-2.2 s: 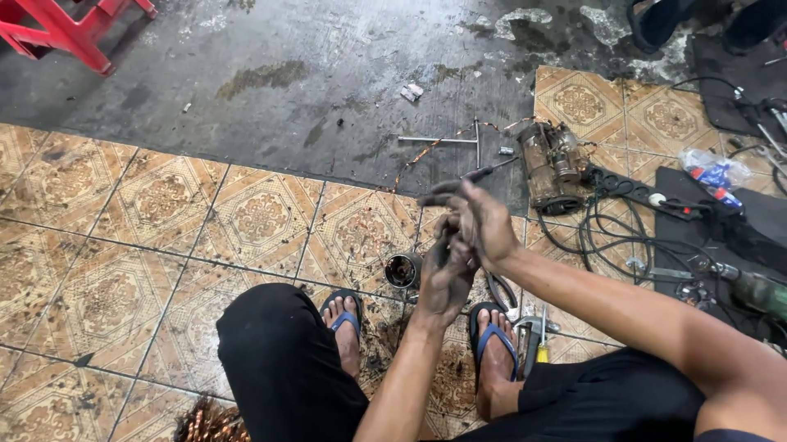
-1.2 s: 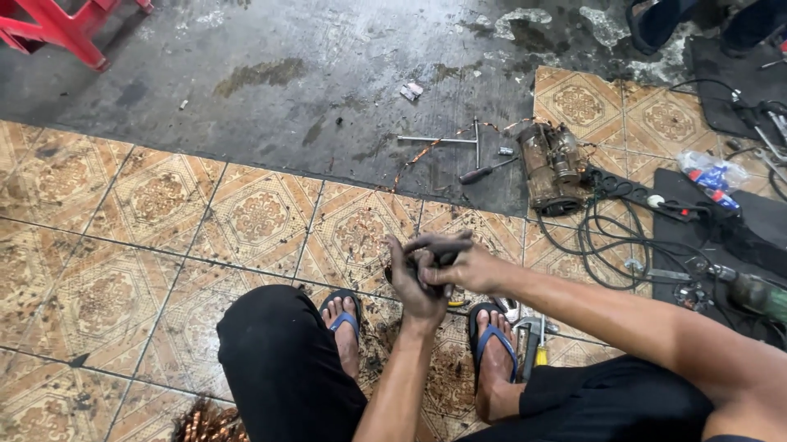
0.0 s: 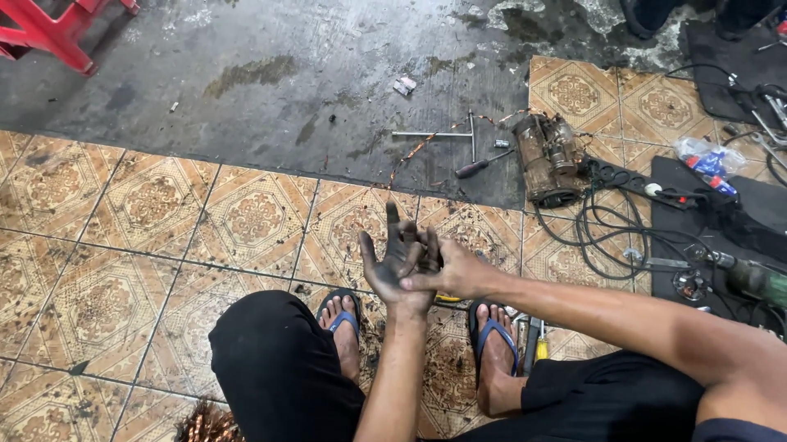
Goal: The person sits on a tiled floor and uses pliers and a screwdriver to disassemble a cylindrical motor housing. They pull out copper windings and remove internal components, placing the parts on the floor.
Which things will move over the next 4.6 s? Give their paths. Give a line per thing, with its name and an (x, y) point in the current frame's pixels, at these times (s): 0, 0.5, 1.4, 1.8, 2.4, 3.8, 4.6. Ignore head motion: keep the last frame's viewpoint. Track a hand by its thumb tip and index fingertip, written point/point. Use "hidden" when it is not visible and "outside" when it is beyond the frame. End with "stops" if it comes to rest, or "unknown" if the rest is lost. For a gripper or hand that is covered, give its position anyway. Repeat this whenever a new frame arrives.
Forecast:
left hand: (360, 233)/(393, 207) (361, 233)/(385, 213) (352, 236)/(376, 220) (355, 239)/(376, 216) (352, 239)/(378, 216) (403, 242)/(409, 243) (390, 249)/(394, 253)
right hand: (406, 292)/(403, 268) (398, 279)/(400, 271) (401, 282)/(407, 275) (399, 275)/(399, 253) (400, 278)/(398, 253) (468, 272)/(476, 265) (446, 300)/(462, 292)

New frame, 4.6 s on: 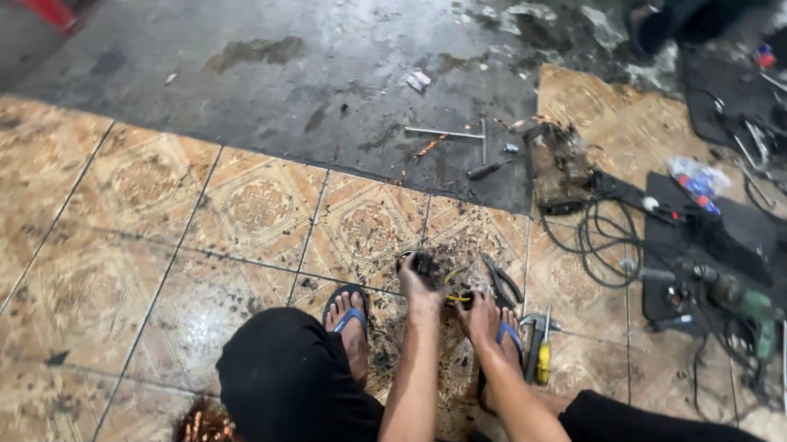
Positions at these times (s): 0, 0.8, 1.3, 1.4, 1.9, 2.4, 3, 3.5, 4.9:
pliers with yellow-green handles: (456, 290) hidden hidden hidden (419, 329) (426, 332) (480, 345) (486, 352) (487, 351)
left hand: (414, 251)/(420, 256) (450, 258)/(453, 263) (566, 278)/(573, 293) (568, 288)/(581, 303) (388, 309)/(396, 321) (400, 330)/(413, 330) outside outside (447, 424)/(455, 427)
right hand: (457, 302)/(472, 294) (445, 315)/(455, 298) (436, 328)/(445, 323) (435, 325)/(440, 323) (424, 334)/(411, 348) (417, 337)/(418, 335) (481, 348)/(460, 346) (487, 357)/(466, 355) (485, 354)/(469, 354)

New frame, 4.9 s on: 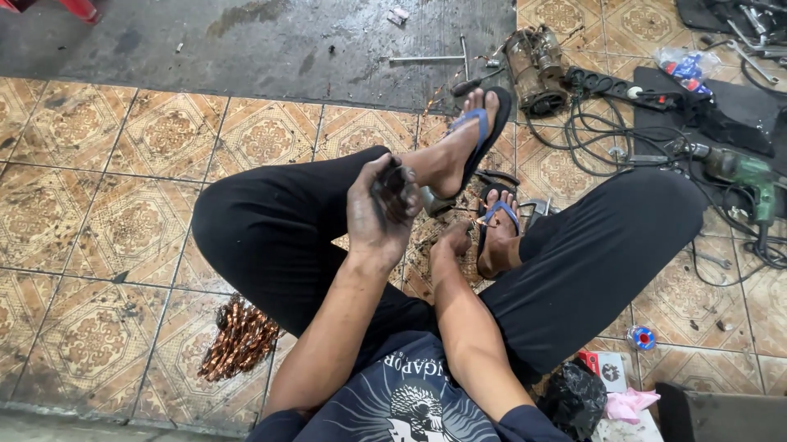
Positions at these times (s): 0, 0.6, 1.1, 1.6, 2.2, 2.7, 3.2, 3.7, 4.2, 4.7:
pliers with yellow-green handles: (473, 223) (473, 223) (467, 220) (463, 221) (458, 213) (453, 201) (446, 197) (439, 196) (435, 195) (431, 195)
left hand: (386, 155)/(395, 162) (380, 154)/(386, 159) (306, 82)/(317, 84) (349, 81)/(363, 81) (356, 84)/(364, 87) (362, 82)/(372, 80) (362, 80)/(371, 81) (363, 81)/(375, 82) (366, 82)/(376, 82) (374, 90)/(387, 90)
right hand: (470, 222)/(459, 230) (471, 221)/(460, 234) (463, 211)/(453, 226) (463, 208)/(453, 224) (458, 205)/(447, 219) (445, 193)/(441, 209) (437, 191)/(437, 208) (429, 190)/(436, 203) (425, 192)/(435, 200) (419, 194)/(424, 203)

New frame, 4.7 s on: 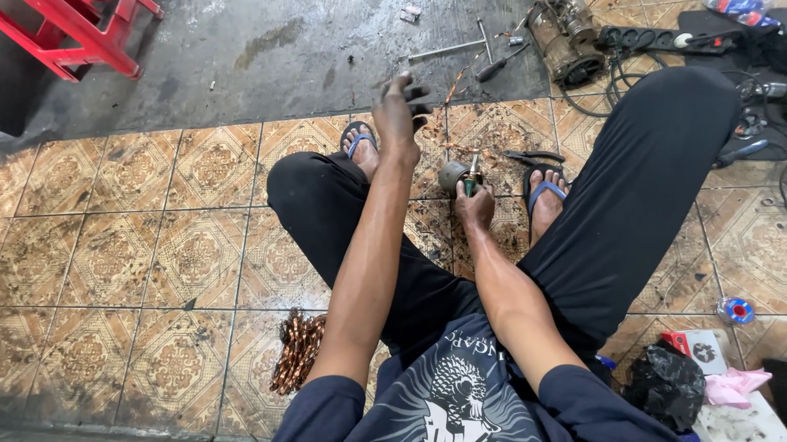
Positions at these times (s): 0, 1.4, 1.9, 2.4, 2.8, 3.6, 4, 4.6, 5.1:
pliers with yellow-green handles: (471, 180) (460, 189) (459, 204) (481, 193) (486, 194) (471, 197) stops
left hand: (404, 78)/(417, 77) (449, 153)/(442, 141) (430, 138)/(424, 139) (427, 148)/(420, 152) stops
right hand: (459, 182)/(466, 191) (455, 197)/(455, 204) (452, 200)/(460, 205) (468, 195)/(479, 205) (467, 198)/(472, 206) (452, 200)/(467, 210) (451, 201)/(464, 212) (447, 195)/(459, 208) (449, 198)/(459, 208)

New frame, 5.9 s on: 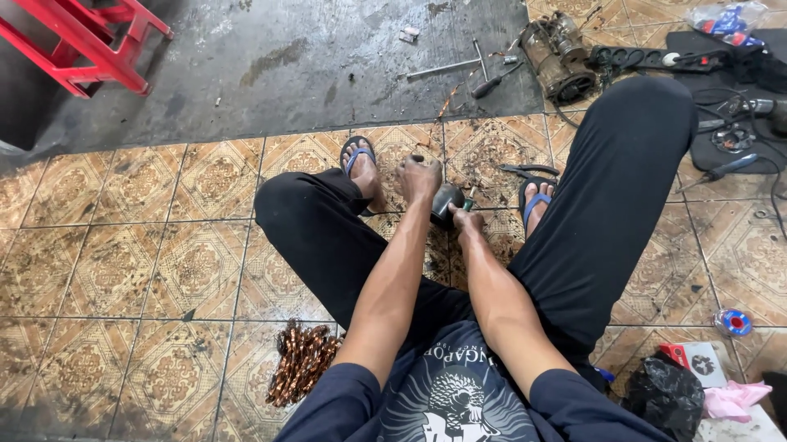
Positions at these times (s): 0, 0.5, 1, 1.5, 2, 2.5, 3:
left hand: (436, 161)/(423, 161) (456, 199)/(440, 203) (456, 206)/(439, 209) (448, 200)/(430, 204) (452, 191)/(432, 196) (445, 184)/(425, 190) (450, 174)/(437, 181)

